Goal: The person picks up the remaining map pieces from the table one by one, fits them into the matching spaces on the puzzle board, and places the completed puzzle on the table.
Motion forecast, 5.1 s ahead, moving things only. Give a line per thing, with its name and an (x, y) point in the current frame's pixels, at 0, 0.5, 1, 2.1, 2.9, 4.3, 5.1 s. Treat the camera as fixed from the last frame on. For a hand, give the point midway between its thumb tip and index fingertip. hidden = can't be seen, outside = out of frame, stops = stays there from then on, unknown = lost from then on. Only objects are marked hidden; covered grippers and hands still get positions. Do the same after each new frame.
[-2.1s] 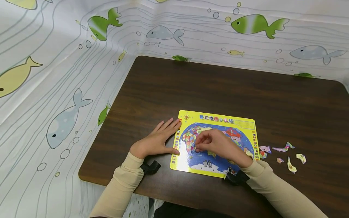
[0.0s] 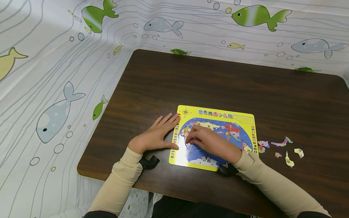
right hand: (184, 145) (184, 145) (184, 145) (243, 128) (258, 130) (287, 131) (292, 139)

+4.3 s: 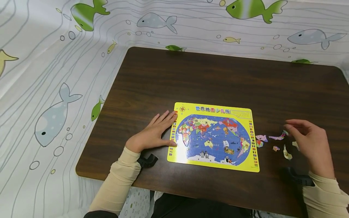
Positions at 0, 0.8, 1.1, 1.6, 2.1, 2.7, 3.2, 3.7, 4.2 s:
small green map piece: (286, 133) (286, 134) (286, 134) (285, 133) (284, 133) (284, 132) (285, 131) (276, 129) (265, 129)
right hand: (286, 124) (290, 133) (289, 133) (292, 130) (290, 132) (287, 132) (289, 132) (279, 129) (267, 129)

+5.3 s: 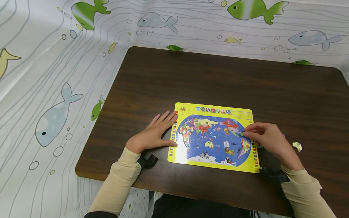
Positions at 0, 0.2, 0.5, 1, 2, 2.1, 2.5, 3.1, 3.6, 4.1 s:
small green map piece: (242, 134) (238, 134) (237, 133) stops
right hand: (242, 133) (240, 132) (238, 133) (236, 133) (234, 134) (234, 133) (237, 131) (250, 131) (287, 126) (274, 131)

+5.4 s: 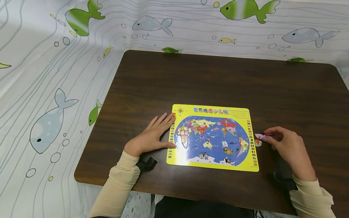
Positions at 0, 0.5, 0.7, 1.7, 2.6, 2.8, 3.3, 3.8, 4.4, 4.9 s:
wide pink map piece: (261, 137) (260, 137) (260, 136) (255, 132) (243, 130) (241, 129) (236, 129) (233, 129) stops
right hand: (263, 137) (263, 136) (262, 137) (260, 132) (247, 128) (244, 128) (238, 128) (236, 128) stops

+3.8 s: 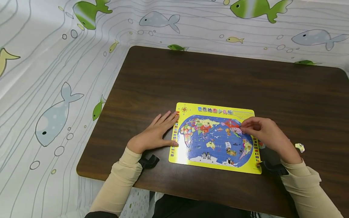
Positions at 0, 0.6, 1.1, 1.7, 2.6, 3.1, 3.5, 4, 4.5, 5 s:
right hand: (240, 129) (238, 129) (237, 129) (236, 131) (259, 127) (265, 138) (265, 144) stops

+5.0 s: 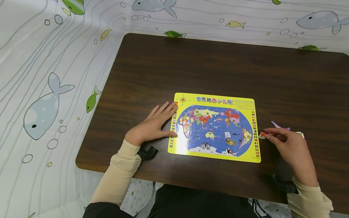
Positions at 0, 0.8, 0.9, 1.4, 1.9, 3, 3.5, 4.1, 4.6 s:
red and green map piece: (262, 135) (262, 137) (262, 136) (261, 131) (242, 125) (223, 125) (213, 128) (197, 130) (189, 129)
right hand: (264, 135) (263, 136) (263, 136) (262, 130) (242, 123) (224, 125) (214, 128) (197, 129) (189, 128)

